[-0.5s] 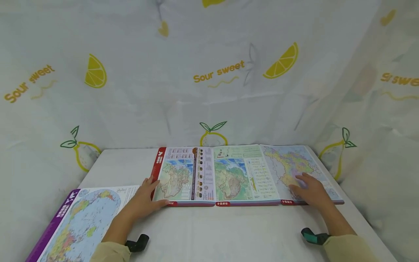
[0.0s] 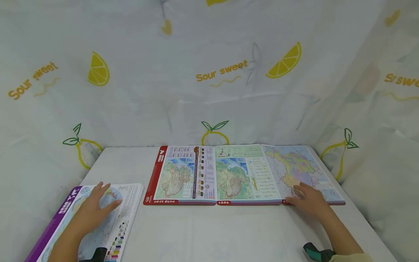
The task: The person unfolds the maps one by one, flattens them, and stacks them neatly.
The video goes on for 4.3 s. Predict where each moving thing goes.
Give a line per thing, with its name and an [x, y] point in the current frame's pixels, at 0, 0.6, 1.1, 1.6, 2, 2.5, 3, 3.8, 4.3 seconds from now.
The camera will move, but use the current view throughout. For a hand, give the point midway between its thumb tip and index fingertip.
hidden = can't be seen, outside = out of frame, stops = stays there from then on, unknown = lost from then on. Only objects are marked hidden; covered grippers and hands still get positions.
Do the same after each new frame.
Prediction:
purple-edged folding world map: [89, 225] [90, 225] [90, 225] [90, 226] [90, 226] [89, 226] [97, 225] [130, 217] [150, 213]
left hand: [119, 193] [77, 219] [61, 231] unknown
right hand: [295, 193] [290, 201] [290, 201] [290, 200] [290, 200] [290, 201] [289, 199] [272, 196] [258, 197]

